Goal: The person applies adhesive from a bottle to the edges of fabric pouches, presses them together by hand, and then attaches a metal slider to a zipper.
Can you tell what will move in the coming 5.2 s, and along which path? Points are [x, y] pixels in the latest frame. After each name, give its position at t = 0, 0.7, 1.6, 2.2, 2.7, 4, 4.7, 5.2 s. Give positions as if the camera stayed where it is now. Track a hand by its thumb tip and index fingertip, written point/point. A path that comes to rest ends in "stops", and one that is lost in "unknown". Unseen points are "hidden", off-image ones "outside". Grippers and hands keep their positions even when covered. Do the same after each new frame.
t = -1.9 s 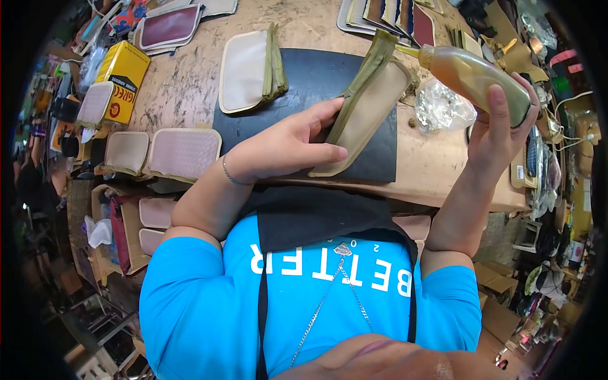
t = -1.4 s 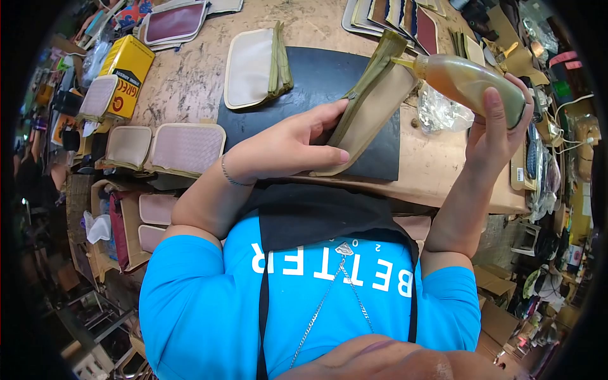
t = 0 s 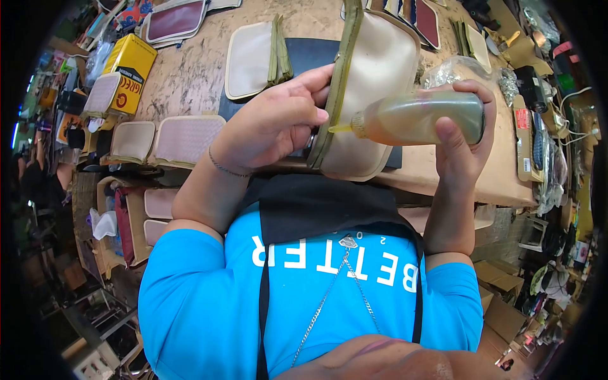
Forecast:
translucent glue squeeze bottle: [418, 119] [392, 140] [454, 71] [462, 73] [472, 88] [456, 96] [463, 93] [459, 106]
beige pouch with olive zipper: [369, 90] [345, 79] [352, 91] [353, 86] [333, 43] [234, 33] [236, 39] [249, 26]
left hand: [322, 114]/[352, 74] [300, 78]/[333, 54] [302, 117]/[319, 101] [299, 113]/[315, 94] [304, 113]/[307, 75] [273, 80]/[261, 56] [275, 88]/[264, 62] [292, 84]/[272, 52]
right hand: [441, 120]/[459, 85] [399, 150]/[425, 101] [489, 72]/[497, 35] [498, 77]/[506, 42] [518, 92]/[519, 61] [501, 102]/[498, 65] [508, 103]/[506, 67] [489, 115]/[509, 91]

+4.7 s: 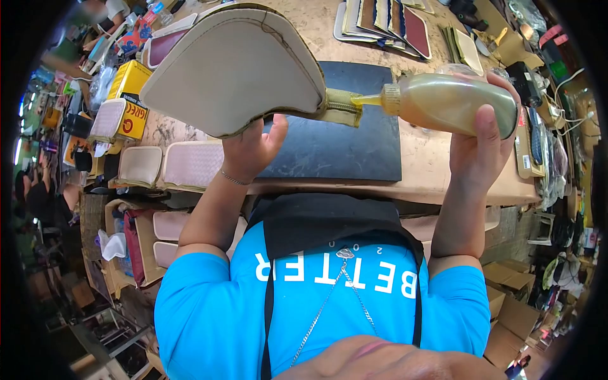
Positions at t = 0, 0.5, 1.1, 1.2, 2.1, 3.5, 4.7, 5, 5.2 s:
translucent glue squeeze bottle: [451, 104] [448, 117] [519, 140] [524, 152] [502, 161] stops
beige pouch with olive zipper: [237, 72] [244, 62] [367, 44] [391, 46] [532, 230] [490, 240] stops
beige pouch with olive zipper: [251, 83] [251, 83] [251, 83] [251, 83] [251, 83] [251, 83] [332, 135] [359, 135] [378, 147]
left hand: [276, 114]/[264, 91] [291, 110]/[271, 82] [366, 121]/[366, 79] [381, 130]/[377, 77] [480, 216]/[497, 204] [465, 216]/[472, 210] [330, 95]/[319, 95] [350, 108]/[339, 103] [372, 129]/[374, 118]
right hand: [491, 111]/[489, 74] [474, 123]/[493, 97] [525, 156]/[533, 159] [524, 160]/[529, 168] [526, 251]/[528, 248] [493, 224]/[495, 225] [355, 121]/[354, 110] [389, 126]/[390, 118] [418, 137]/[415, 117]

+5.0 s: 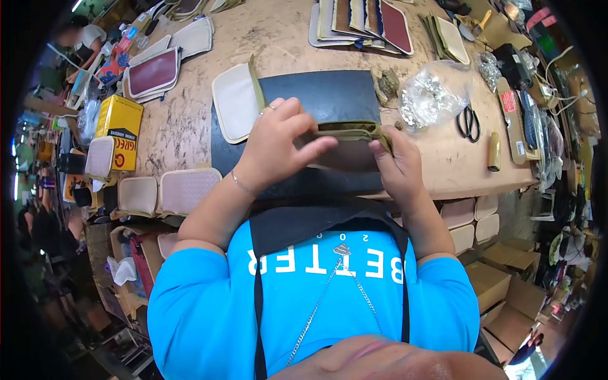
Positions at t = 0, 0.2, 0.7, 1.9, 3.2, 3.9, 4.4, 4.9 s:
translucent glue squeeze bottle: [494, 151] [494, 151] [504, 145] [412, 115] [366, 160] [357, 179] [367, 173] [386, 93]
beige pouch with olive zipper: [342, 148] [363, 158] [332, 100] [336, 119] [327, 110] [313, 97] [299, 96] [318, 106]
left hand: [324, 136]/[313, 131] [348, 156]/[349, 145] [299, 121]/[302, 88] [307, 212]/[309, 141] [200, 150]/[279, 92] [165, 127]/[246, 74] [157, 121]/[214, 65] [272, 142]/[285, 134]
right hand: [366, 149]/[367, 138] [397, 155]/[393, 135] [498, 150]/[510, 148] [446, 129]/[457, 42] [370, 178]/[393, 110] [362, 190]/[374, 140] [379, 178]/[386, 122] [421, 97]/[390, 83]

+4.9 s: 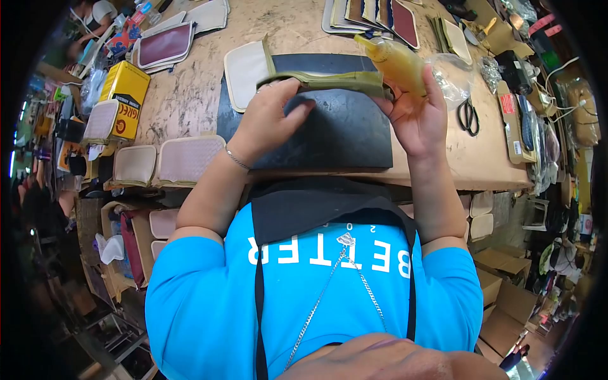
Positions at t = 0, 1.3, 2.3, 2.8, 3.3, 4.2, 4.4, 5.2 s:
translucent glue squeeze bottle: [399, 66] [433, 101] [436, 97] [460, 78] [445, 65] [399, 108] [388, 114] [363, 134]
beige pouch with olive zipper: [328, 84] [336, 105] [338, 111] [357, 101] [362, 107] [355, 104] [349, 101] [328, 92]
left hand: [288, 101]/[301, 95] [302, 102]/[300, 102] [307, 111]/[302, 108] [340, 120]/[348, 102] [340, 131]/[351, 114] [314, 100]/[339, 104] [308, 95]/[334, 99] [281, 80]/[316, 80]
right hand: [431, 69]/[403, 55] [438, 100]/[452, 78] [444, 96]/[462, 66] [486, 88]/[495, 71] [467, 69]/[476, 55] [415, 105]/[428, 78] [404, 113]/[417, 82] [369, 142]/[387, 98]

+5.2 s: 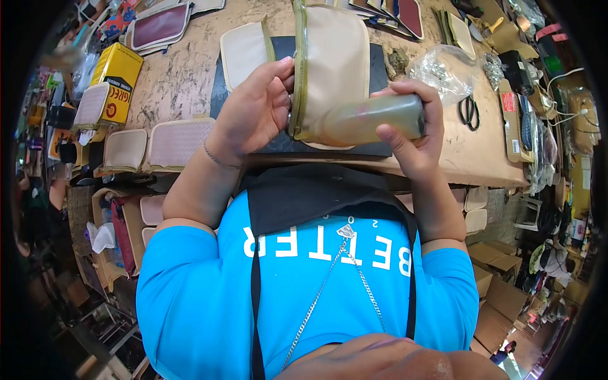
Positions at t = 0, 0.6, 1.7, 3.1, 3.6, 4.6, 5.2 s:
translucent glue squeeze bottle: [369, 121] [475, 73] [477, 75] [440, 80] [442, 77] [457, 130] [460, 132]
beige pouch with olive zipper: [333, 74] [360, 85] [368, 101] [248, 31] [254, 33] [479, 77] [523, 184]
left hand: [283, 59]/[319, 62] [291, 126]/[307, 113] [297, 133]/[312, 120] [269, 81]/[262, 54] [273, 85]/[265, 57] [419, 136]/[422, 78] [509, 169]/[500, 171]
right hand: [375, 129]/[397, 84] [524, 92]/[518, 52] [522, 94]/[522, 50] [466, 72]/[469, 51] [471, 75]/[477, 52] [455, 137]/[460, 145] [490, 184]/[491, 169]

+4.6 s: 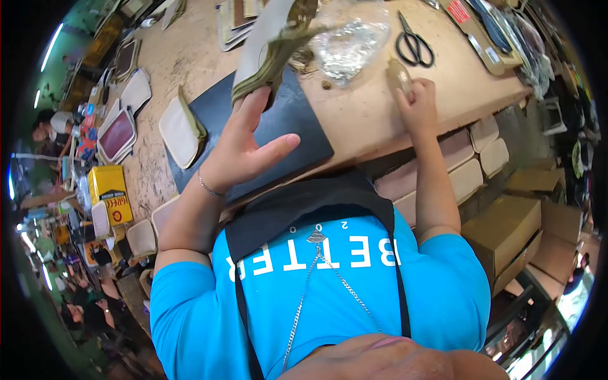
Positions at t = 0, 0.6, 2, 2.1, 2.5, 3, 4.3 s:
beige pouch with olive zipper: [266, 47] [499, 116] [501, 86] [501, 86] [509, 80] [496, 76] [480, 94]
beige pouch with olive zipper: [181, 131] [181, 131] [181, 131] [181, 131] [181, 131] [183, 129] [216, 124]
left hand: [294, 143]/[270, 80] [450, 104]/[458, 106] [365, 132]/[376, 127] [365, 132]/[375, 128] [361, 135]/[375, 128] [180, 130]/[175, 128] [182, 161]/[181, 146]
right hand: [398, 90]/[410, 96] [461, 126]/[457, 105] [474, 90]/[472, 93] [478, 88]/[475, 90] [490, 76]/[489, 78] [478, 72]/[484, 62] [384, 88]/[401, 67]

